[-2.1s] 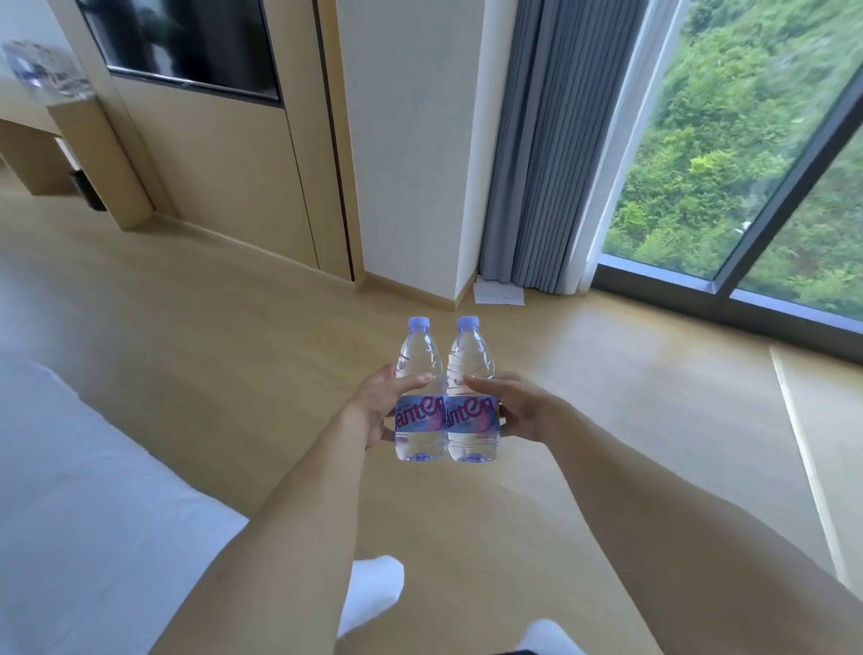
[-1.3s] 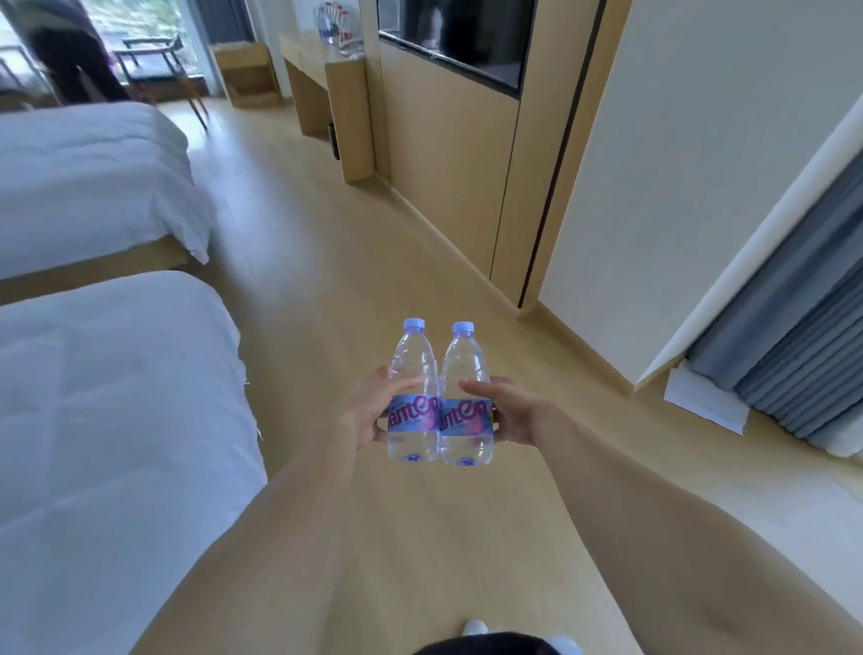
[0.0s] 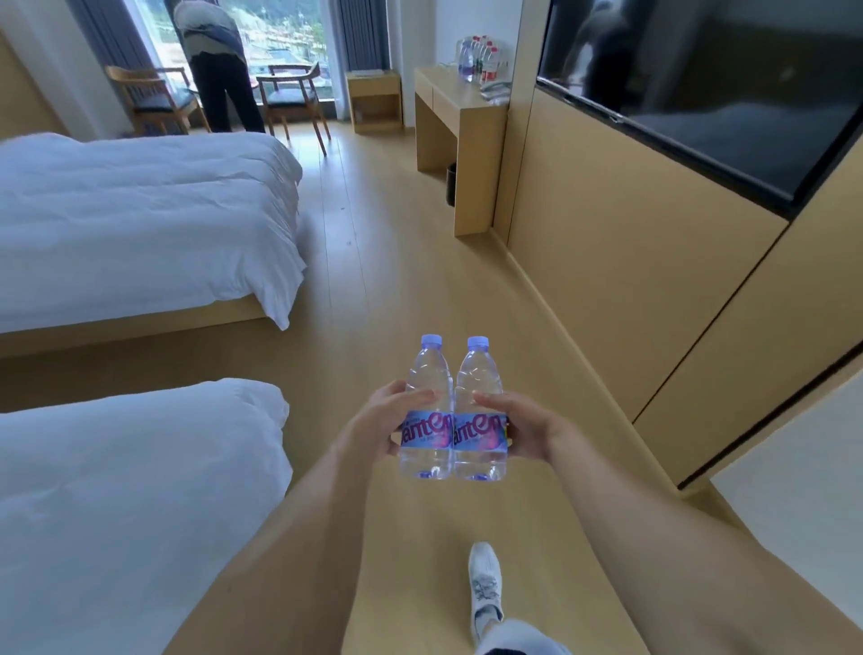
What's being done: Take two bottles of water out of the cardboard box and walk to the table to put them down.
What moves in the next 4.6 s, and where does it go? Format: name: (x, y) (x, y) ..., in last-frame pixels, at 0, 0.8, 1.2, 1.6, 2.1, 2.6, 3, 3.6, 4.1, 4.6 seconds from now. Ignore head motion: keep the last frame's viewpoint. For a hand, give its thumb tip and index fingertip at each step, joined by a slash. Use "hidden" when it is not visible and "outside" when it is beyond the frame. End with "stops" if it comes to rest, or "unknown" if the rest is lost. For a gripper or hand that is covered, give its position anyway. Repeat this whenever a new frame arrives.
purple-capped water bottle: (427, 415) (385, 245) (361, 194) (354, 172) (353, 137) (357, 123) (354, 108) (359, 91) (376, 84) (394, 73)
purple-capped water bottle: (479, 416) (417, 241) (389, 192) (378, 173) (374, 139) (374, 122) (369, 106) (373, 91) (389, 85) (405, 77)
left hand: (442, 399)/(430, 400) (392, 230)/(386, 240) (367, 180)/(365, 191) (359, 160)/(356, 171) (358, 126)/(355, 136) (361, 115)/(359, 122) (357, 100)/(356, 108) (363, 85)/(361, 91) (379, 78)/(378, 84) (397, 68)/(398, 74)
right hand: (467, 400)/(464, 405) (409, 230)/(406, 243) (381, 181)/(380, 193) (371, 161)/(374, 175) (368, 129)/(369, 140) (369, 113)/(372, 124) (365, 98)/(367, 107) (369, 84)/(370, 92) (385, 78)/(387, 87) (402, 71)/(403, 80)

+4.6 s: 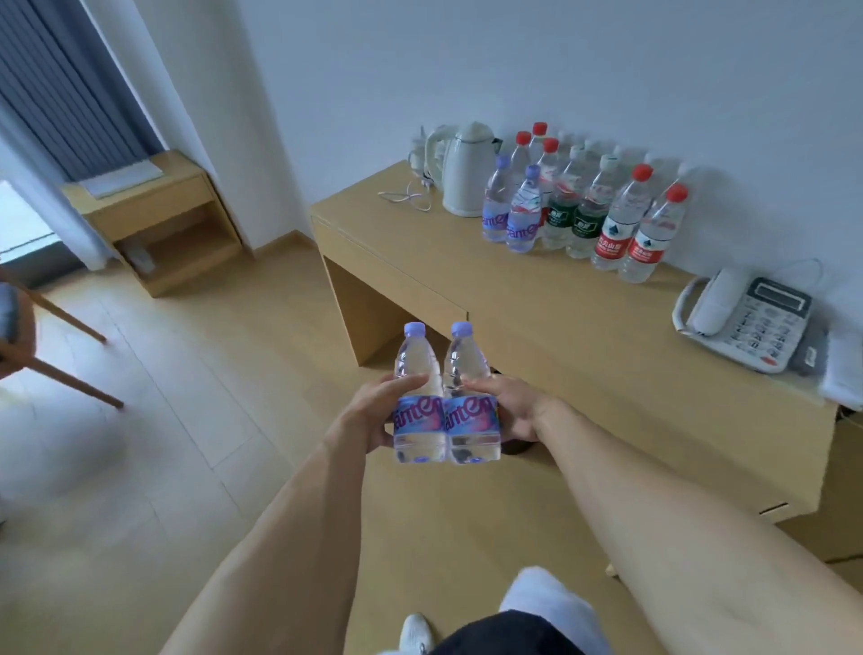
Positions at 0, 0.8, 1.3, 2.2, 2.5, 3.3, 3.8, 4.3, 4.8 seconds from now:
purple-capped water bottle: (418, 398) (496, 256) (531, 229) (534, 227) (533, 222) (545, 207) stops
purple-capped water bottle: (469, 398) (530, 282) (566, 262) (568, 252) (566, 243) (570, 238) (573, 236) (582, 226) (582, 225)
left hand: (430, 383)/(424, 382) (506, 249)/(502, 248) (535, 238)/(538, 227) (528, 244)/(544, 220) (532, 239)/(547, 204) (552, 205)/(562, 187) (556, 199)/(568, 181) (550, 186)/(561, 179) (559, 188)/(557, 182)
right hand: (456, 382)/(451, 393) (526, 259)/(527, 275) (554, 247)/(564, 250) (552, 256)/(576, 243) (551, 244)/(572, 224) (564, 235)/(586, 221) (568, 232)/(592, 222) (579, 224)/(602, 213) (579, 219)/(603, 213)

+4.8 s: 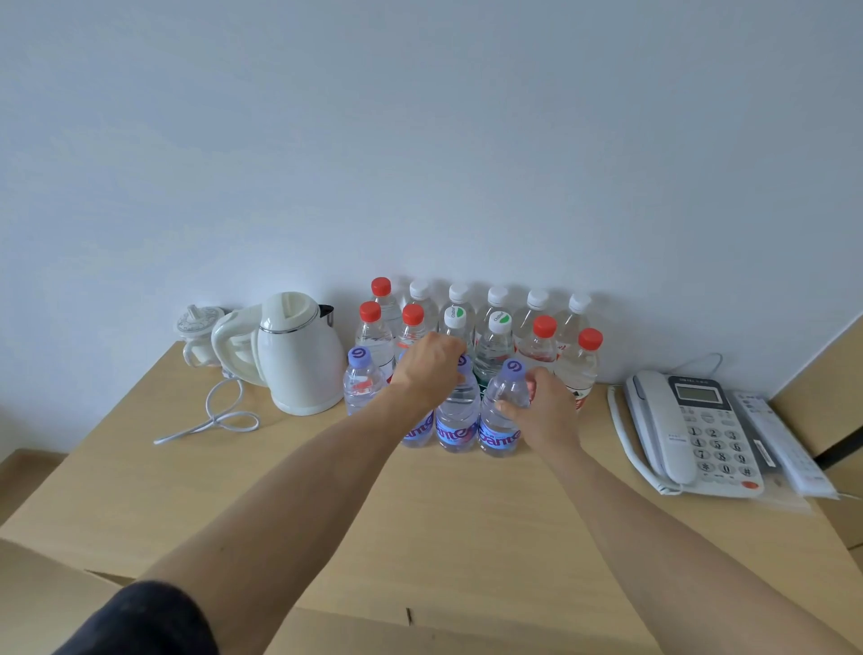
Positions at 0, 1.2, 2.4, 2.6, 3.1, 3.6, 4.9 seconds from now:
left hand: (451, 370)/(446, 364) (463, 375)/(450, 358) (438, 387)/(452, 356) (456, 371)/(454, 357) (534, 342)/(531, 326) (766, 424)/(750, 404) unknown
right hand: (497, 404)/(522, 389) (499, 404)/(518, 388) (527, 415)/(516, 365) (523, 409)/(516, 363) (585, 391)/(593, 366) (841, 502)/(848, 485) unknown

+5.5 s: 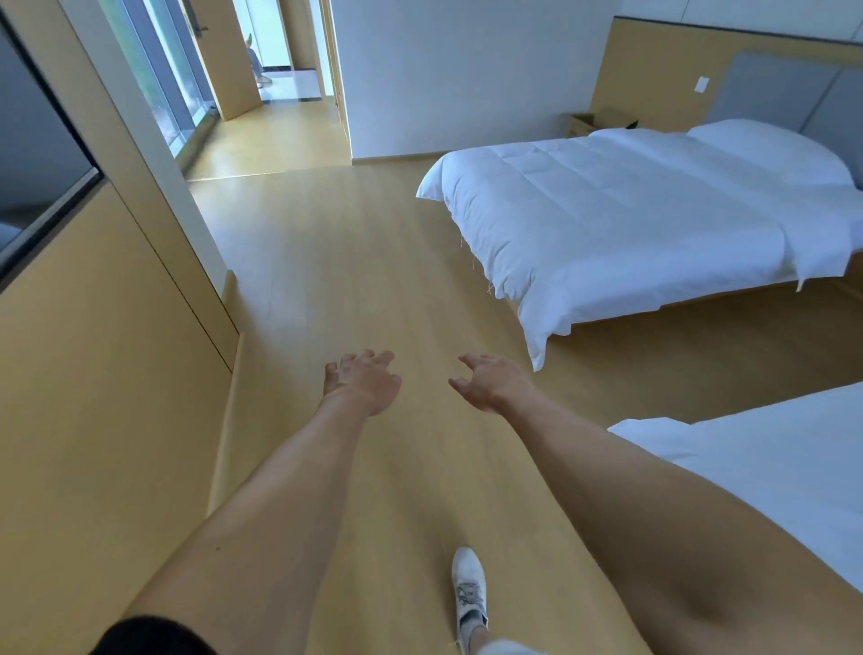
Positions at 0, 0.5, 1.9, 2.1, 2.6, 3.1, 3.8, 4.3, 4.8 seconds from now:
left hand: (396, 372)/(390, 352) (393, 243)/(387, 236) (381, 121)/(379, 121) (383, 120)/(381, 119) (381, 96)/(381, 96) (390, 78)/(391, 77) (416, 72)/(418, 72) (436, 64)/(440, 64) (467, 62)/(472, 63)
right hand: (451, 376)/(463, 357) (418, 247)/(425, 241) (395, 128)/(400, 128) (394, 122)/(398, 122) (393, 99)/(398, 98) (396, 81)/(402, 83) (424, 74)/(429, 78) (443, 65)/(449, 69) (473, 68)/(478, 72)

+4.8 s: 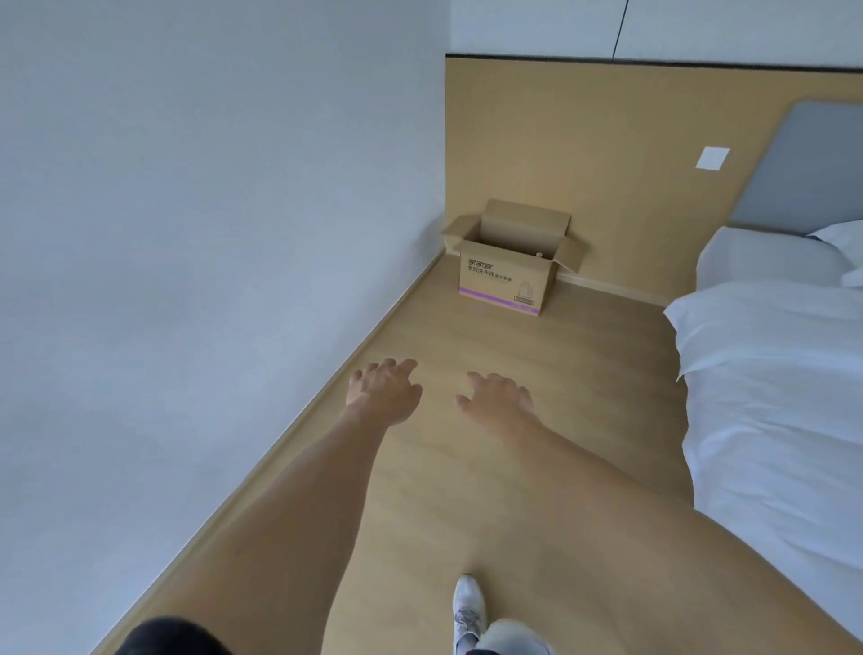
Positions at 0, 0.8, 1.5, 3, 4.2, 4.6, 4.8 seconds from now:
green-label water bottle with white cap: hidden (536, 261) (536, 261) (536, 261) (533, 258) (509, 256) (509, 258)
left hand: (415, 382)/(413, 359) (440, 225)/(442, 221) (465, 183)/(469, 184) (523, 211)/(525, 214) (531, 257)/(534, 256) (508, 255)/(511, 254) (509, 259)/(512, 256)
right hand: (460, 395)/(470, 386) (467, 233)/(475, 233) (483, 191)/(491, 193) (533, 217)/(541, 223) (537, 262)/(547, 263) (542, 268)/(547, 266) (538, 269)/(540, 267)

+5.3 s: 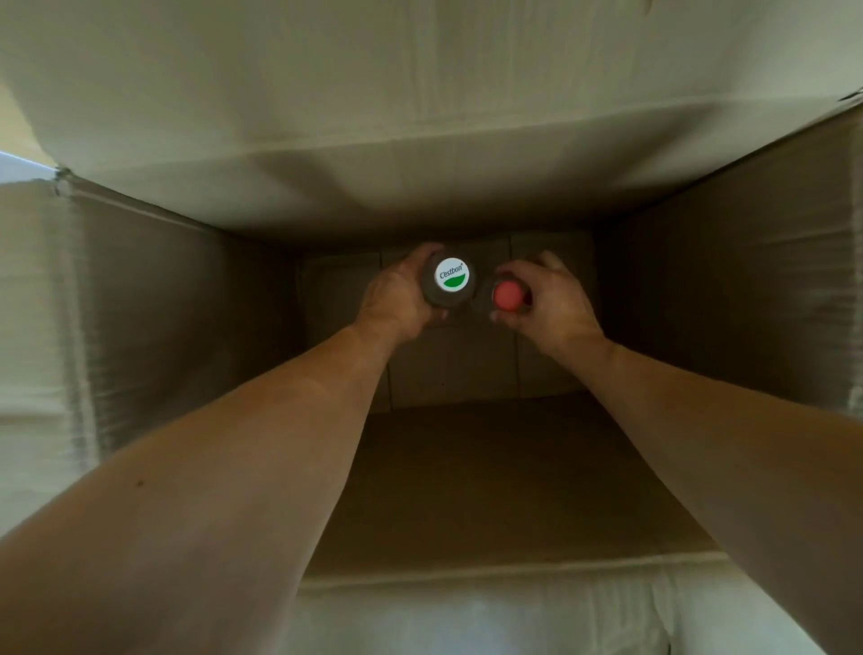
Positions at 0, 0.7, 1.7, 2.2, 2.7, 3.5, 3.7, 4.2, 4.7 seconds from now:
green-label water bottle with white cap: (448, 280) (458, 330) hidden hidden hidden hidden hidden hidden hidden
small red-label water bottle with red cap: (507, 296) (529, 360) hidden hidden hidden hidden hidden hidden hidden
left hand: (444, 318)/(438, 248) (472, 363)/(465, 303) unknown
right hand: (493, 322)/(497, 274) (526, 364)/(517, 320) unknown

